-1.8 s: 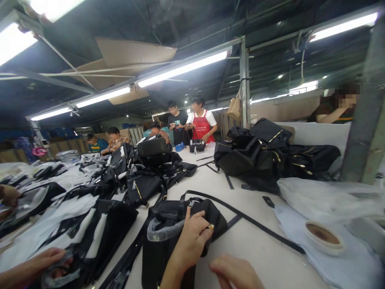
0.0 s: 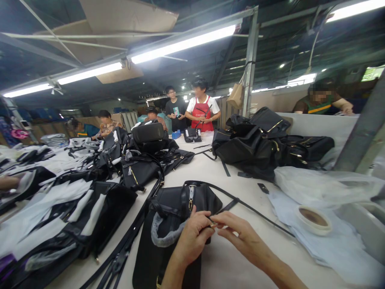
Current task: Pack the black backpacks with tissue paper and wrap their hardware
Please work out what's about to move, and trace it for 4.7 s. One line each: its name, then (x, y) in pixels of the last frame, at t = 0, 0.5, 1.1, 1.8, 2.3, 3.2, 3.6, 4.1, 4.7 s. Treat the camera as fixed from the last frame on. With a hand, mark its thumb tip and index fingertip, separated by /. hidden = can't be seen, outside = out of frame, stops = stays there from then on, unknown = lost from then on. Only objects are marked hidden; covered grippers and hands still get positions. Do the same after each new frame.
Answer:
left hand: (213, 229)/(218, 235) (214, 236)/(217, 243) (214, 238)/(217, 245) (214, 231)/(220, 238) (212, 235)/(218, 242) (212, 233)/(218, 242) (211, 232)/(217, 237) (210, 231)/(215, 237) (212, 235)/(215, 240)
right hand: (219, 227)/(211, 222) (218, 228)/(216, 233) (217, 230)/(217, 236) (215, 230)/(216, 232) (217, 233)/(216, 241) (216, 232)/(215, 235) (219, 229)/(216, 227) (215, 224)/(216, 230) (242, 255)/(233, 256)

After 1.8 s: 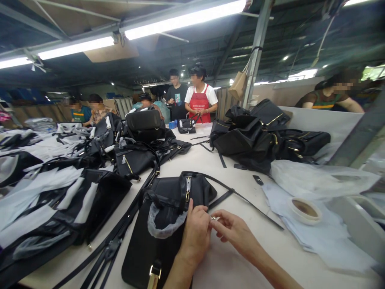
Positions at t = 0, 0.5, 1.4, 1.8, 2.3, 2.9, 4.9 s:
black backpack with plastic-wrapped handle: (167, 221) (166, 222) (166, 221) (166, 220) (167, 220) (167, 221) (183, 197)
right hand: (212, 220)/(211, 222) (213, 223)/(211, 230) (213, 222)/(211, 225) (215, 220)/(212, 217) (211, 215)/(211, 220) (236, 243)/(227, 244) (261, 181)/(261, 181)

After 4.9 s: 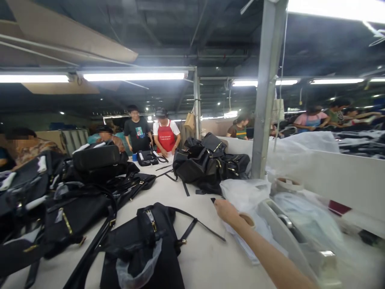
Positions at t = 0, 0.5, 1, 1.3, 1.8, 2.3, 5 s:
black backpack with plastic-wrapped handle: (143, 250) (141, 257) (137, 266) (142, 261) (143, 276) stops
black leather hang tag with gold emblem: (214, 201) (197, 195) (175, 230) outside outside outside outside
right hand: (214, 206)/(214, 206) (202, 199)/(200, 199) unknown

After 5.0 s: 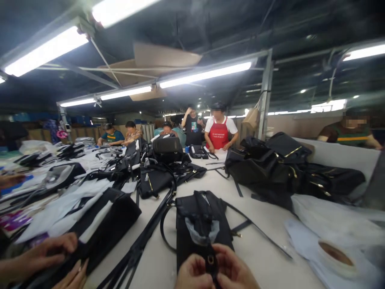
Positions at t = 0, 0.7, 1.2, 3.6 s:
black leather hang tag with gold emblem: (211, 262) (212, 272) (217, 266) hidden
left hand: (217, 275)/(207, 264) (206, 281)/outside (211, 268)/(217, 279) unknown
right hand: (214, 281)/(211, 252) (223, 288)/(212, 253) (217, 268)/(220, 248) outside

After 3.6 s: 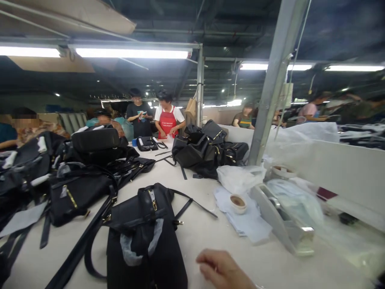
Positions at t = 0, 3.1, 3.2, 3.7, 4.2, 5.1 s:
right hand: (203, 268)/(199, 270) outside outside outside outside outside

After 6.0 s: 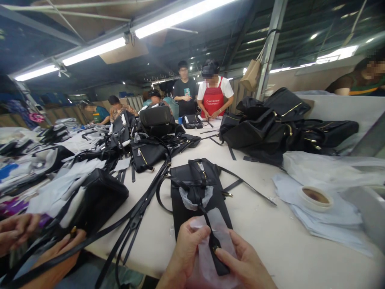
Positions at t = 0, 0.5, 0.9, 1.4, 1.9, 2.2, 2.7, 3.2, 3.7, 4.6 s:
white tissue paper sheet: (212, 247) (210, 245) (206, 247) (207, 246) (208, 252) (208, 244) (212, 245) (211, 245) (214, 249) (215, 254)
left hand: (211, 226)/(210, 221) (210, 222)/(201, 226) (209, 226)/(200, 228) (203, 220)/(205, 229) (207, 222)/(200, 231) (205, 225)/(202, 234) (204, 229)/(206, 224) (205, 222)/(201, 232) (205, 223)/(209, 222) (213, 217)/(207, 228)

